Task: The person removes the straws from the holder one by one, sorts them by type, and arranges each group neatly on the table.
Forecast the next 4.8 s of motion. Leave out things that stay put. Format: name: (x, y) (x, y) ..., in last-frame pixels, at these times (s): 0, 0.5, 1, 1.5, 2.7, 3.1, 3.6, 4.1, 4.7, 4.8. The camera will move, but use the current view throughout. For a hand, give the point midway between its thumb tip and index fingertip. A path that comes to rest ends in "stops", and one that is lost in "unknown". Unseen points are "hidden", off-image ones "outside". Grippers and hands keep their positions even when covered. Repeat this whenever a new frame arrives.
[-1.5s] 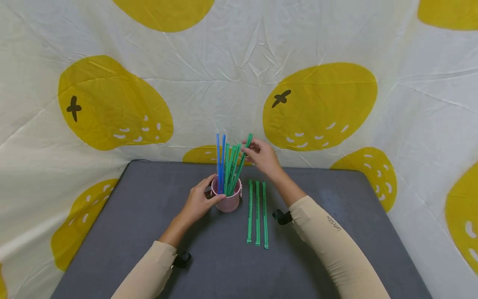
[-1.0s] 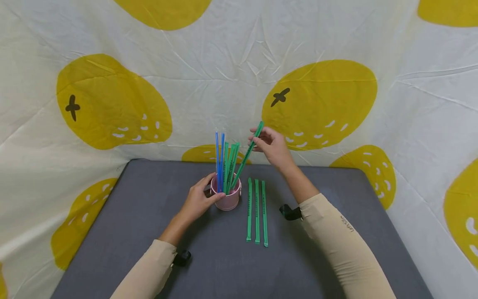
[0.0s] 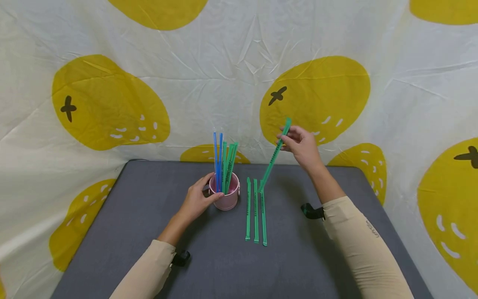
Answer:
green wrapped straw: (275, 155) (280, 174) (275, 195) (273, 208) (270, 212) stops
right hand: (285, 133) (286, 152) (280, 172) (276, 185) (274, 191) (273, 192) (275, 191) (273, 184) (253, 166) (250, 164)

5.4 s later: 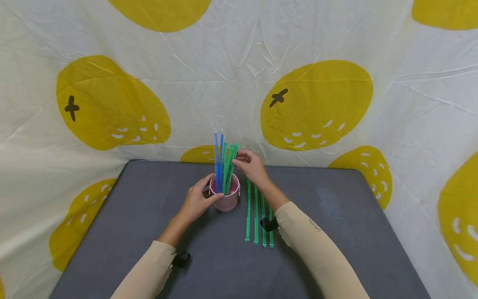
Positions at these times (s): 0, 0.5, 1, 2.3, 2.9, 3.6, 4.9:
green wrapped straw: (232, 169) (232, 168) (236, 164) (264, 149) (279, 166) (282, 196) (279, 213)
right hand: (238, 158) (237, 157) (242, 150) (274, 130) (288, 146) (287, 175) (283, 194)

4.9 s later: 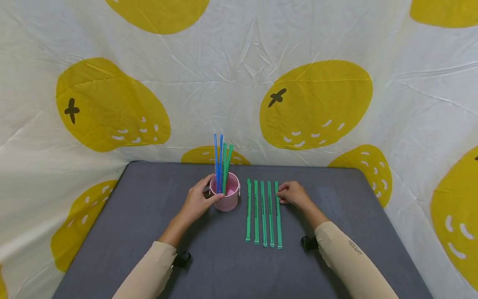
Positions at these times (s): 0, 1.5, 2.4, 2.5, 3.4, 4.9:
green wrapped straw: (228, 168) (228, 168) (228, 168) (228, 168) (229, 163) (252, 152)
right hand: (283, 194) (271, 182) (239, 161) (237, 160) (234, 153) (263, 129)

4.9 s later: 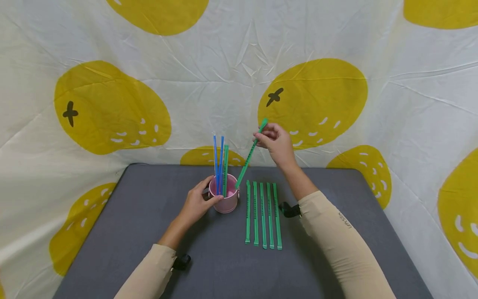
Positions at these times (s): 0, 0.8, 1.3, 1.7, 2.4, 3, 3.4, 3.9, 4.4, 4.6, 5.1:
green wrapped straw: (251, 154) (275, 160) (284, 180) (288, 196) (288, 211) (287, 214) (287, 215) (285, 217) (284, 219) (285, 219) (288, 247)
right hand: (262, 131) (284, 138) (290, 156) (293, 172) (291, 187) (289, 191) (289, 193) (288, 195) (287, 196) (288, 195) (282, 181)

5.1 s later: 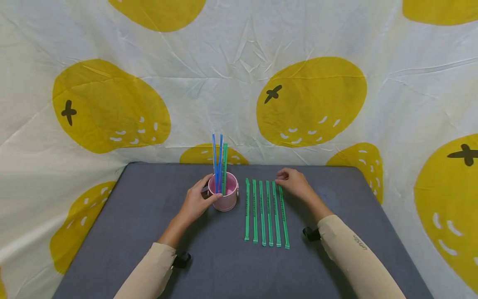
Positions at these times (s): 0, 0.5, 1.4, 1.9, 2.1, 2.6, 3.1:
green wrapped straw: (225, 169) (225, 169) (225, 170) (226, 168) (227, 167) (233, 161) (240, 152)
right hand: (281, 179) (254, 166) (229, 159) (228, 159) (230, 157) (237, 148) (246, 134)

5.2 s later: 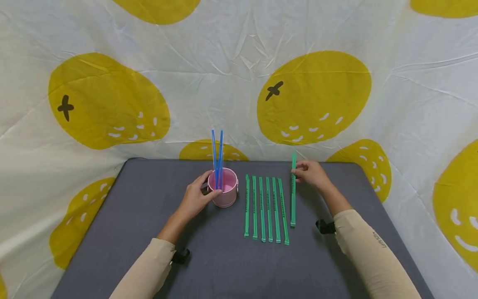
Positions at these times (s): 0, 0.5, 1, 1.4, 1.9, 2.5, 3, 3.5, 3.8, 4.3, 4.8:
green wrapped straw: (294, 190) (293, 205) (292, 209) stops
right hand: (299, 170) (297, 184) (296, 189) (295, 190) (294, 190) (295, 189) (285, 173) (260, 160) (244, 156) (226, 151) (225, 149)

